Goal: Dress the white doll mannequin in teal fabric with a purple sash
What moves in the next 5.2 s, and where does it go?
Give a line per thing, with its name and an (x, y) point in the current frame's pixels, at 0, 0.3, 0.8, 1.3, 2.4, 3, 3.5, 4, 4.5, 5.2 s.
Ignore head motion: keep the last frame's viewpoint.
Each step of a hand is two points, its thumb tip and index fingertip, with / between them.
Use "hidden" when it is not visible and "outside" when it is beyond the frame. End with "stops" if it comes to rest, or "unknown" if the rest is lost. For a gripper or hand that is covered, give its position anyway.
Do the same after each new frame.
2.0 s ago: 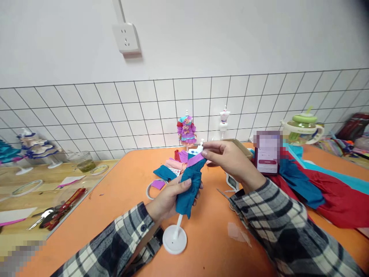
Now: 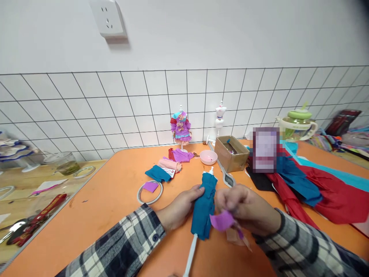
white doll mannequin in teal fabric: (204, 208) (214, 217) (219, 225) (212, 218) (211, 229) (205, 231) (204, 220) (201, 217) (206, 228) (188, 205)
purple fabric strip: (223, 222) (206, 202) (207, 208) (208, 200) (209, 202) (211, 201) (206, 190) (206, 185) (222, 185) (194, 179)
left hand: (206, 186)/(213, 191) (211, 196)/(213, 195) (213, 198)/(218, 197) (210, 194)/(214, 197) (212, 200)/(216, 203) (210, 200)/(217, 200) (205, 193)/(213, 192) (207, 194)/(214, 197) (218, 206)/(227, 209) (189, 178)/(197, 183)
right hand: (225, 205)/(219, 205) (213, 195)/(209, 196) (215, 200)/(208, 197) (215, 193)/(212, 188) (221, 190)/(222, 186) (226, 179)/(225, 175) (217, 181)/(217, 181) (221, 186)/(220, 182) (222, 186)/(214, 172) (192, 176)/(196, 178)

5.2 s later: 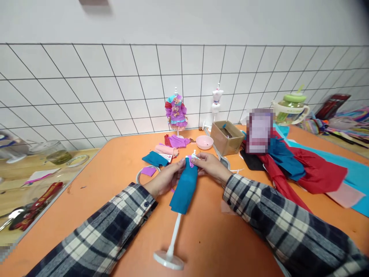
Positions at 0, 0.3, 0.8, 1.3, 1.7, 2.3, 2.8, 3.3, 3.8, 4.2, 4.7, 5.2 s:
white doll mannequin in teal fabric: (185, 187) (188, 189) (194, 191) (189, 181) (189, 174) (184, 173) stops
purple fabric strip: (191, 162) (198, 165) (197, 173) (198, 165) stops
left hand: (186, 161)/(194, 166) (172, 156)/(177, 153) (195, 214)/(207, 194) (177, 192)/(197, 190) (188, 192)/(199, 188) (201, 197)/(202, 185) (196, 198)/(197, 201) (198, 202)/(199, 205) (198, 203)/(200, 206) (199, 204)/(200, 207) (196, 201)/(200, 201) (196, 200)/(197, 204)
right hand: (189, 159)/(193, 162) (194, 162)/(199, 166) (198, 166)/(211, 173) (241, 169)/(237, 170) (238, 173)/(234, 173) (215, 181)/(212, 183) (211, 184)/(204, 169) (265, 138)/(272, 122) (248, 143)/(277, 127) (246, 147)/(276, 128) (198, 198)/(195, 194) (203, 196)/(200, 199)

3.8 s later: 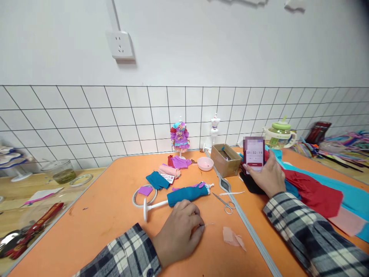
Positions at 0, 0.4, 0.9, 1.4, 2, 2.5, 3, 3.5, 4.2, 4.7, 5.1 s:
small piece of white double-sided tape: hidden hidden hidden hidden (204, 206) (207, 211) (207, 201) (209, 203) (205, 209) (205, 212) (208, 217)
left hand: (202, 226)/(204, 230) (202, 228)/(204, 231) (200, 224)/(204, 224) (200, 224)/(201, 227) (202, 212)/(204, 201) (203, 216)/(207, 206) (198, 208)/(205, 197) (201, 212)/(209, 203) (205, 217)/(210, 218) (204, 216)/(206, 222) (203, 223)/(209, 227)
right hand: (247, 165)/(270, 151) (245, 169)/(270, 152) (202, 221)/(199, 216) (207, 219)/(204, 222) (223, 192)/(221, 193) (233, 198)/(236, 192) (227, 187)/(224, 182) (216, 203)/(215, 205) (208, 209)/(207, 213) (214, 211)/(211, 214) (239, 237)/(236, 244)

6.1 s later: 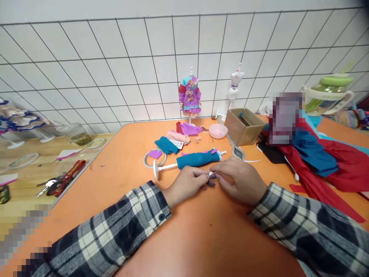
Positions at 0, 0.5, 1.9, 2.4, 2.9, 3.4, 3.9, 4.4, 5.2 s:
small piece of white double-sided tape: (210, 174) (211, 173) (211, 172) (209, 175) (210, 175) (212, 171) (216, 168) (210, 177) (212, 176)
left hand: (213, 176)/(217, 184) (210, 174)/(216, 183) (212, 172)/(217, 175) (208, 178)/(216, 183) (210, 176)/(210, 188) (210, 176)/(215, 182) (211, 178)/(214, 183) (213, 179)/(211, 188) (213, 176)/(215, 185)
right hand: (218, 175)/(211, 172) (215, 172)/(214, 166) (214, 171)/(209, 171) (214, 174)/(209, 174) (214, 174)/(212, 176) (217, 168)/(218, 169) (219, 164)/(221, 164) (253, 121)/(249, 121) (219, 168)/(209, 166)

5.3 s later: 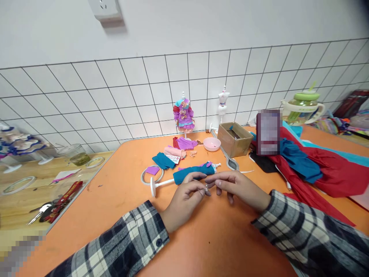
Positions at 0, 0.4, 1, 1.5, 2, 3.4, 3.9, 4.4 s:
small piece of white double-sided tape: (206, 188) (207, 190) (206, 189) (217, 191) (218, 191) hidden hidden hidden
left hand: (207, 190)/(210, 198) (205, 190)/(209, 198) (207, 188)/(211, 191) (217, 205)/(219, 190) (217, 203)/(220, 195) (241, 222)/(245, 212) (253, 218)/(243, 198) (222, 194)/(225, 183)
right hand: (213, 187)/(203, 182) (210, 190)/(205, 190) (210, 190)/(200, 188) (222, 176)/(219, 178) (221, 192)/(217, 188) (251, 186)/(242, 186) (256, 184)/(244, 183) (254, 181)/(241, 174)

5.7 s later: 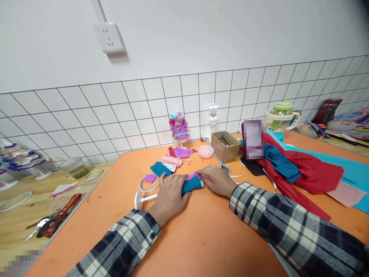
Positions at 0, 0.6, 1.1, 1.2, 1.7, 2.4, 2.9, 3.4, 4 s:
white doll mannequin in teal fabric: (186, 185) (178, 179) (172, 181) stops
purple fabric strip: (193, 176) (235, 162) (204, 198) (204, 198) (198, 202) (191, 200) (197, 205) stops
left hand: (188, 192)/(189, 179) (181, 184)/(181, 175) (200, 207)/(201, 194) (200, 206)/(200, 199) (187, 207)/(185, 211) (175, 204)/(172, 205) (190, 209)/(190, 211) (188, 209)/(187, 210) (184, 206)/(184, 207)
right hand: (205, 178)/(196, 172) (211, 185)/(203, 183) (211, 194)/(207, 190) (209, 196)/(208, 195) (207, 205)/(199, 190) (210, 206)/(208, 205) (210, 205)/(205, 207) (212, 203)/(211, 204) (213, 198)/(213, 202)

